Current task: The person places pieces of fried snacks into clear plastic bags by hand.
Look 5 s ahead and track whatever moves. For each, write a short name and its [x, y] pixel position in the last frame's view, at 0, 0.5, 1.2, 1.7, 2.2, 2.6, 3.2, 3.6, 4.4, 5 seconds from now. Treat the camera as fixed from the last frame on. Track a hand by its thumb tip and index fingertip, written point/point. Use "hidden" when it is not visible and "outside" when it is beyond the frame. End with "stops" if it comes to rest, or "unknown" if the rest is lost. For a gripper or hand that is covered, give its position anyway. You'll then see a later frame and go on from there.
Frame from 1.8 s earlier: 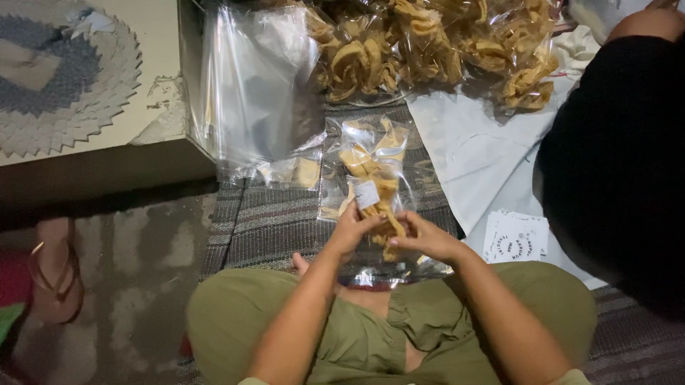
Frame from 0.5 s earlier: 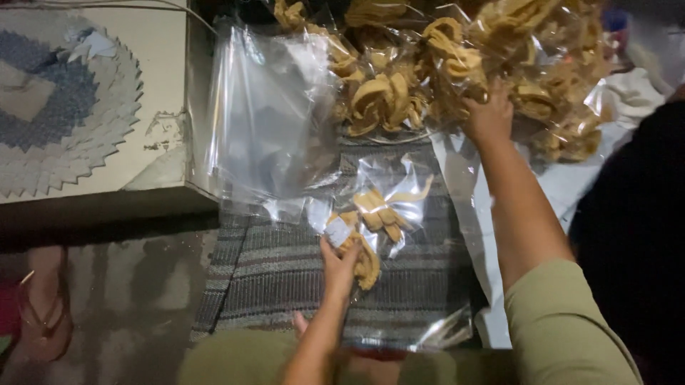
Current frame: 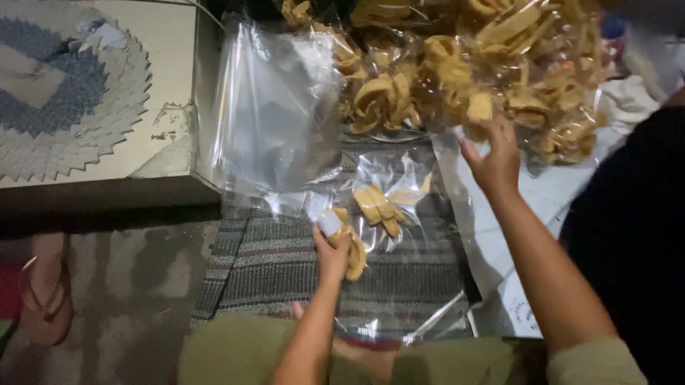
small snack packet with white label: [345, 242] [324, 245] [324, 245] [335, 231] [330, 226] stops
small packet of curved fried snacks: [479, 105] [386, 267] [381, 284] [321, 234] [300, 239] stops
small packet of long fried snack strips: [447, 66] [447, 66] [447, 66] [447, 66] [447, 66] [440, 77] [455, 197] [380, 284] [411, 320] [423, 353]
left hand: [355, 235]/[317, 223] [363, 254]/[358, 237] [390, 276]/[380, 257] [329, 229]/[280, 218] [364, 230]/[360, 213] [367, 233]/[368, 216] [406, 266]/[391, 234] [389, 284]/[375, 261] [410, 341]/[407, 300] [410, 363]/[419, 322]
right hand: [463, 141]/[478, 122] [416, 314]/[417, 309] [417, 274]/[410, 257] [414, 200]/[416, 188] [440, 142]/[442, 139] [449, 114]/[449, 112] [500, 237]/[485, 231] [440, 309]/[434, 296] [435, 291]/[436, 282] [436, 346]/[433, 312]

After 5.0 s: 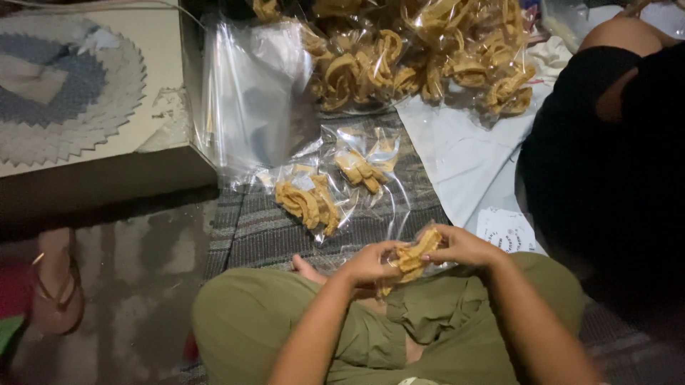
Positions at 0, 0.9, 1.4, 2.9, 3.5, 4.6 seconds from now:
small packet of long fried snack strips: [411, 260] [382, 223] [411, 232] [420, 216] [307, 170] [260, 204]
small packet of wide yellow snacks: [361, 170] [361, 170] [361, 170] [337, 182] [290, 197] [408, 252]
left hand: [403, 279]/[407, 249] [370, 218]/[362, 206] [390, 224]/[384, 211] [306, 199]/[312, 201] [261, 197]/[266, 200] [396, 275]/[397, 251]
right hand: [423, 260]/[417, 238] [418, 234]/[410, 218] [406, 247]/[408, 224] [411, 212]/[424, 207] [324, 177]/[324, 176] [426, 215]/[420, 196]

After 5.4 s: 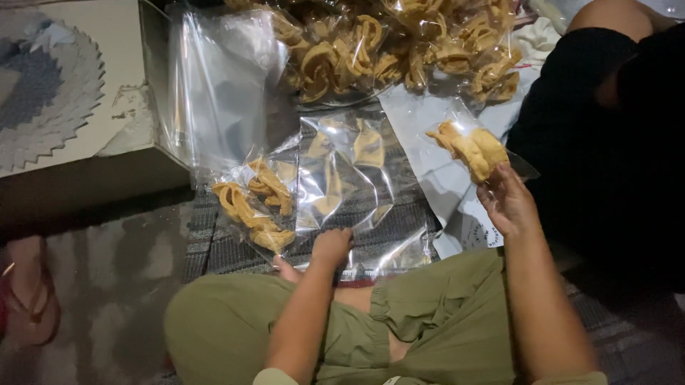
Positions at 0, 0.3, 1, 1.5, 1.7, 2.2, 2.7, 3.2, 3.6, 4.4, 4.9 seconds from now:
small packet of wide yellow snacks: [472, 150] [466, 151] [448, 168] [435, 163] [439, 160] [402, 212] [415, 197] [406, 206] [406, 197] [397, 187] [420, 177]
large clear plastic bag: [359, 198] [358, 196] [367, 189] [366, 189] [365, 188] [360, 186] [368, 179] [372, 175] [369, 173] [384, 176] [381, 183]
left hand: [352, 244]/[347, 238] [357, 259]/[350, 246] [365, 182]/[359, 189] [354, 222]/[357, 210] [354, 211]/[352, 208] [354, 178]/[348, 182] [385, 185]/[384, 172] [380, 192]/[379, 180] [392, 202]/[396, 185] [353, 202]/[306, 177] [370, 228]/[355, 194]
right hand: [500, 164]/[497, 165] [494, 163]/[492, 167] [483, 172]/[470, 177] [469, 166]/[453, 172] [469, 166]/[467, 162] [423, 226]/[428, 206] [443, 201]/[443, 197] [426, 209]/[430, 211] [429, 203]/[435, 204] [424, 207]/[429, 200] [449, 198]/[458, 191]

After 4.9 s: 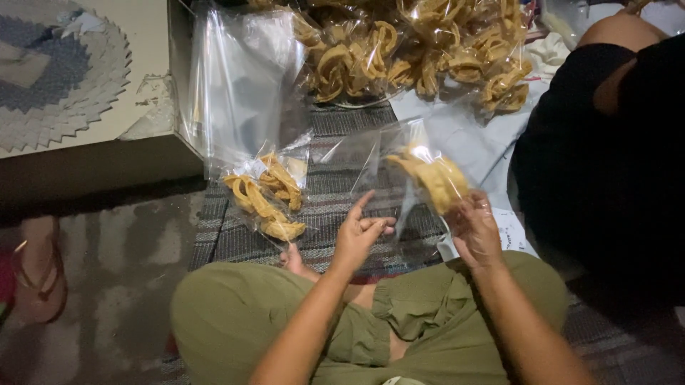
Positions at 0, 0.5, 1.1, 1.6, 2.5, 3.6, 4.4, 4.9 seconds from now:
small packet of wide yellow snacks: [435, 179] [425, 183] [407, 199] [390, 202] [380, 213] [410, 187] [414, 173] [382, 185]
large clear plastic bag: [394, 184] [423, 186] [391, 194] [370, 190] [371, 207] [375, 208] [395, 193] [369, 204]
left hand: [382, 226]/[369, 193] [383, 237]/[362, 200] [380, 245]/[382, 216] [382, 206]/[380, 207] [371, 242]/[366, 246] [370, 245]/[364, 247] [381, 252]/[382, 215] [376, 270]/[376, 262]
right hand: [462, 201]/[471, 195] [450, 205]/[459, 204] [431, 212]/[437, 212] [417, 229]/[412, 197] [395, 235]/[398, 205] [401, 213]/[412, 193] [431, 202]/[416, 200] [384, 200]/[397, 175]

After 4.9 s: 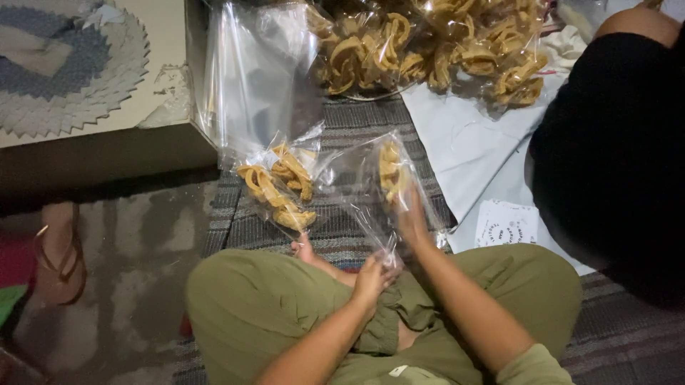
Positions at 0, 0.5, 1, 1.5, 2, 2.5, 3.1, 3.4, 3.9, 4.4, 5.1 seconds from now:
small packet of wide yellow snacks: [394, 173] [416, 151] [393, 166] [408, 152] [423, 150] [423, 146] [421, 159] [418, 155] [397, 155] [396, 143] [388, 141]
large clear plastic bag: [380, 192] [389, 144] [386, 160] [382, 161] [390, 152] [393, 166] [384, 164] [387, 171] [387, 186] [399, 191] [393, 199]
left hand: [385, 259]/[385, 252] [447, 275]/[442, 249] [435, 229]/[439, 220] [450, 237]/[453, 230] [424, 235]/[408, 201] [389, 214]/[392, 215] [362, 219]/[351, 200] [369, 220]/[350, 194] [369, 228]/[354, 200] [387, 238]/[379, 198] [399, 254]/[379, 219]
right hand: [396, 188]/[408, 163] [447, 173]/[416, 139] [391, 196]/[388, 176] [409, 189]/[424, 162] [414, 182]/[440, 157] [429, 172]/[432, 153] [419, 194]/[438, 160] [417, 189]/[426, 161] [396, 190]/[397, 161] [396, 153]/[397, 162] [384, 140]/[380, 139]

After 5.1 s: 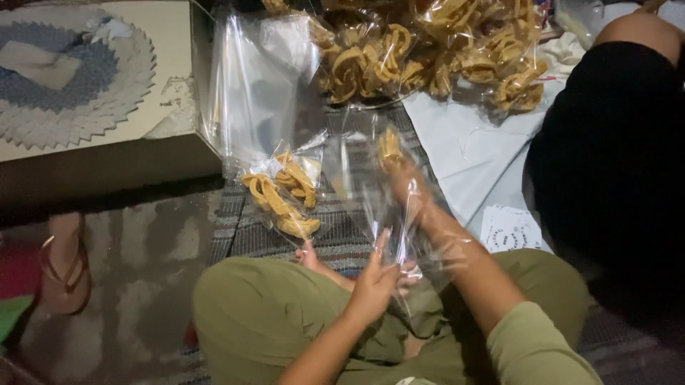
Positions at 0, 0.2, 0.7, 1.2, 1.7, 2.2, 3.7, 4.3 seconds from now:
small packet of wide yellow snacks: [390, 152] [384, 145] [379, 142] [384, 170] [388, 154] [397, 160] [373, 158] [381, 165]
large clear plastic bag: [396, 209] [398, 209] [406, 219] [400, 233] [417, 225] [461, 252] [402, 237] [395, 238]
left hand: [403, 264]/[382, 228] [415, 268]/[400, 227] [403, 269]/[406, 250] [402, 270]/[400, 284] [391, 260]/[392, 227] [387, 238]/[396, 230] [330, 217]/[320, 202] [335, 226]/[323, 211]
right hand: [386, 151]/[382, 150] [381, 167]/[379, 154] [380, 158]/[386, 148] [388, 189]/[392, 169] [397, 171]/[387, 161] [401, 206]/[397, 189] [381, 194]/[381, 177] [388, 198]/[377, 182]

